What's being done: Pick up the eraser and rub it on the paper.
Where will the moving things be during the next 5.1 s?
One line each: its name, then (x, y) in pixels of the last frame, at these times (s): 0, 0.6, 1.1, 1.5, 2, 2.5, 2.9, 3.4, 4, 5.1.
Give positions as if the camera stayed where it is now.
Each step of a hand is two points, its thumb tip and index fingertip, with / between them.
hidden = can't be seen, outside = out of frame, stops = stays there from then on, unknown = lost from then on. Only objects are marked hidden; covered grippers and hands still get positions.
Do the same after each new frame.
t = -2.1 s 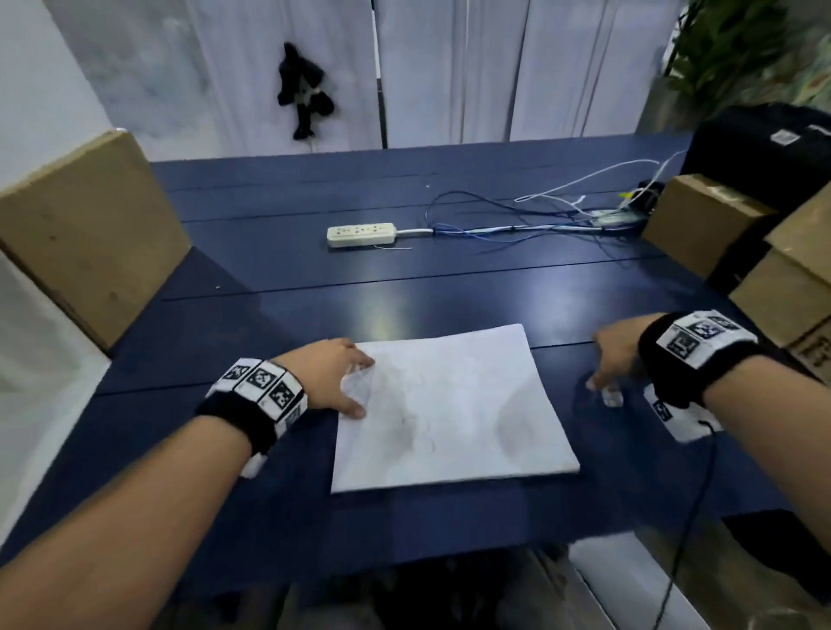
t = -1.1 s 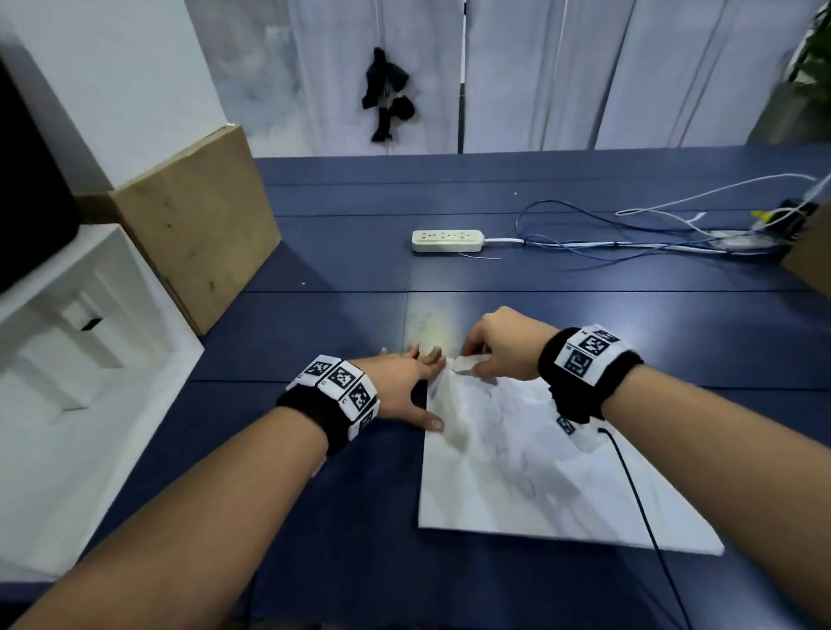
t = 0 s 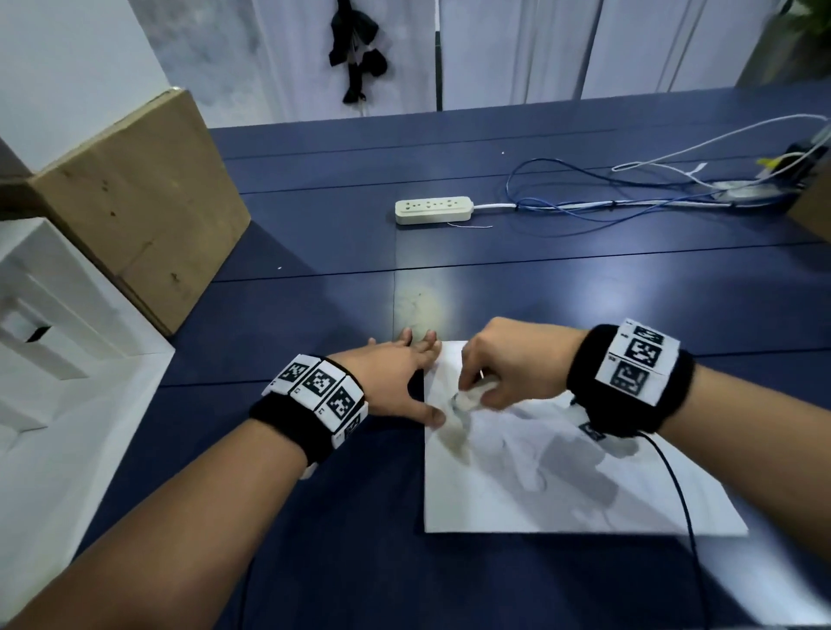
white oblong eraser: (473, 395) (457, 350) (467, 369) (467, 360) (480, 401) (483, 405) (487, 405) (474, 383) (480, 348) (472, 380)
right hand: (488, 402)/(467, 392) (468, 357)/(453, 348) (480, 378)/(462, 367) (478, 369)/(462, 358) (489, 411)/(468, 400) (495, 410)/(475, 404) (494, 412)/(475, 403) (485, 390)/(470, 381) (483, 358)/(475, 355) (483, 384)/(470, 380)

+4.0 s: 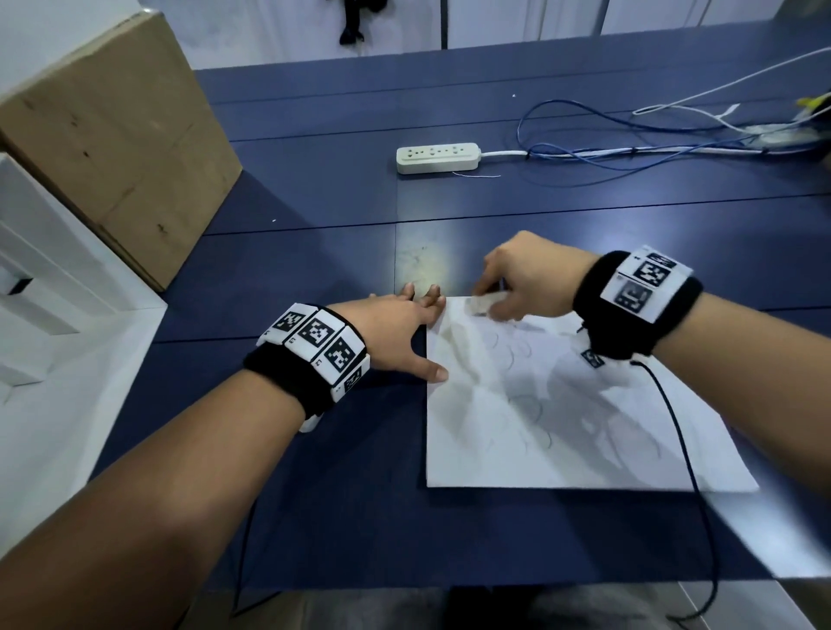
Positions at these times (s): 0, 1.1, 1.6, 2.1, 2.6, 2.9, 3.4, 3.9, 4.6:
white oblong eraser: (487, 303) (477, 337) (488, 300) (492, 294) (496, 320) (493, 297) (493, 293) (505, 336) (514, 349)
right hand: (490, 314)/(481, 310) (489, 340)/(475, 336) (490, 306)/(486, 306) (499, 298)/(490, 297) (503, 326)/(491, 326) (494, 302)/(491, 303) (499, 299)/(490, 298) (509, 344)/(499, 340) (522, 359)/(506, 359)

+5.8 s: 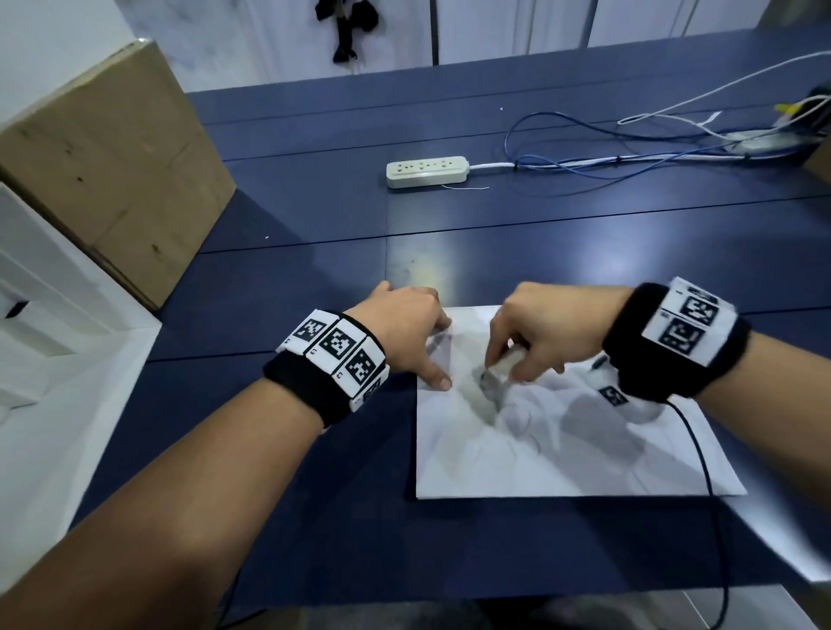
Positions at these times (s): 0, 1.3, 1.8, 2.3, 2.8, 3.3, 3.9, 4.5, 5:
white oblong eraser: (503, 368) (501, 363) (491, 315) (493, 306) (496, 310) (501, 340) (502, 338) (499, 310) (507, 339)
right hand: (515, 373)/(495, 371) (516, 366)/(498, 364) (500, 324)/(492, 318) (501, 313)/(494, 306) (503, 317)/(496, 310) (514, 348)/(502, 342) (511, 346)/(500, 340) (508, 318)/(502, 312) (519, 346)/(506, 340)

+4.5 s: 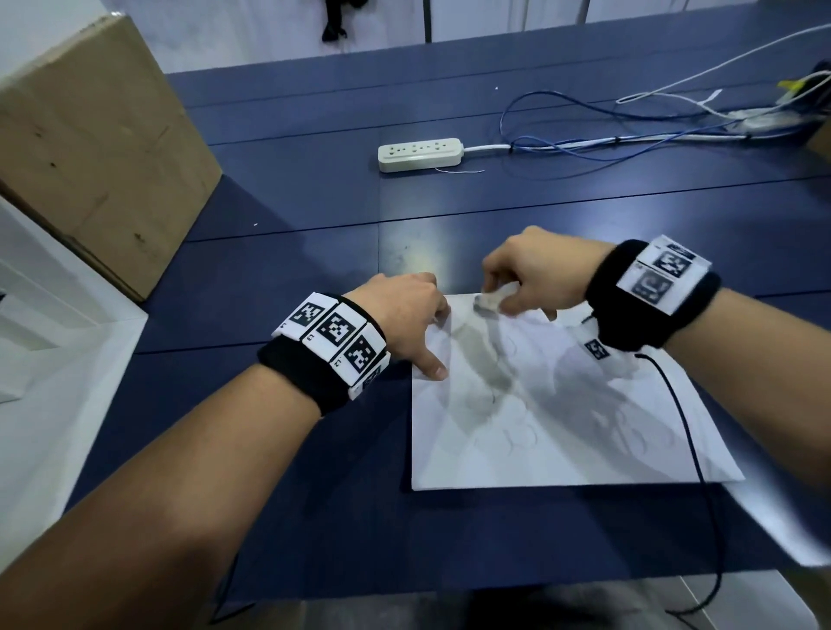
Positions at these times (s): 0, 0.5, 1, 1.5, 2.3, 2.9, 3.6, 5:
white oblong eraser: (495, 297) (503, 326) (505, 355) (507, 348) (516, 361) (510, 304) (519, 360) (509, 307)
left hand: (448, 376)/(441, 325) (447, 374)/(436, 327) (463, 372)/(465, 305) (463, 374)/(461, 309) (460, 376)/(461, 304) (461, 376)/(460, 313) (460, 376)/(452, 318) (467, 366)/(448, 324)
right hand: (504, 305)/(497, 300) (515, 334)/(502, 328) (521, 361)/(504, 357) (519, 354)/(502, 350) (526, 368)/(515, 363) (519, 308)/(509, 306) (531, 368)/(517, 363) (517, 312)/(509, 308)

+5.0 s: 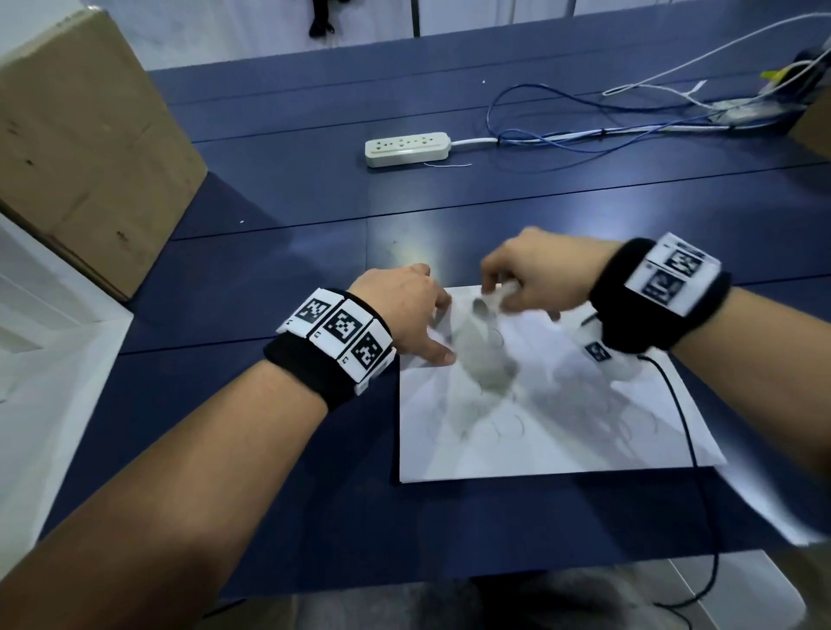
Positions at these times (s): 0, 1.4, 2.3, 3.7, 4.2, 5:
white oblong eraser: (496, 299) (501, 280) (506, 298) (522, 345) (509, 310) (515, 322)
right hand: (503, 304)/(496, 299) (504, 290)/(503, 285) (516, 304)/(510, 300) (540, 352)/(520, 348) (522, 315)/(511, 309) (527, 328)/(517, 320)

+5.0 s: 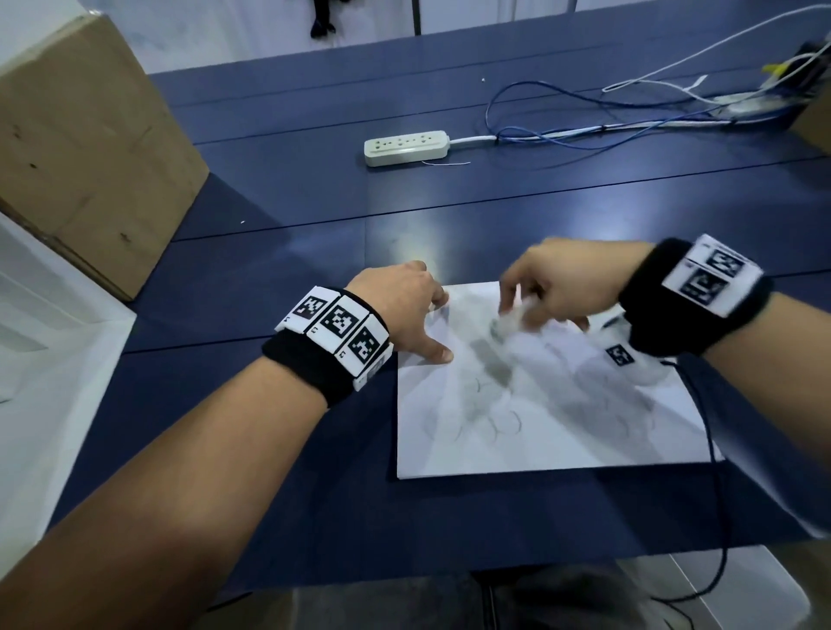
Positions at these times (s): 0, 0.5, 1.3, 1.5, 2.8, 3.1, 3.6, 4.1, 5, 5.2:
white oblong eraser: (512, 320) (502, 276) (506, 338) (507, 338) (449, 457) (445, 391) (453, 456) (458, 434) (458, 386) (459, 390)
left hand: (453, 355)/(438, 307) (453, 356)/(439, 306) (454, 360)/(444, 297) (440, 397)/(436, 307) (421, 464)/(417, 339) stops
right hand: (524, 325)/(514, 317) (509, 284)/(502, 279) (518, 342)/(504, 341) (520, 343)/(505, 346) (465, 464)/(445, 461) (452, 400)/(439, 389) (459, 462)/(443, 446) (470, 436)/(448, 431) (462, 392)/(446, 380) (463, 396)/(451, 383)

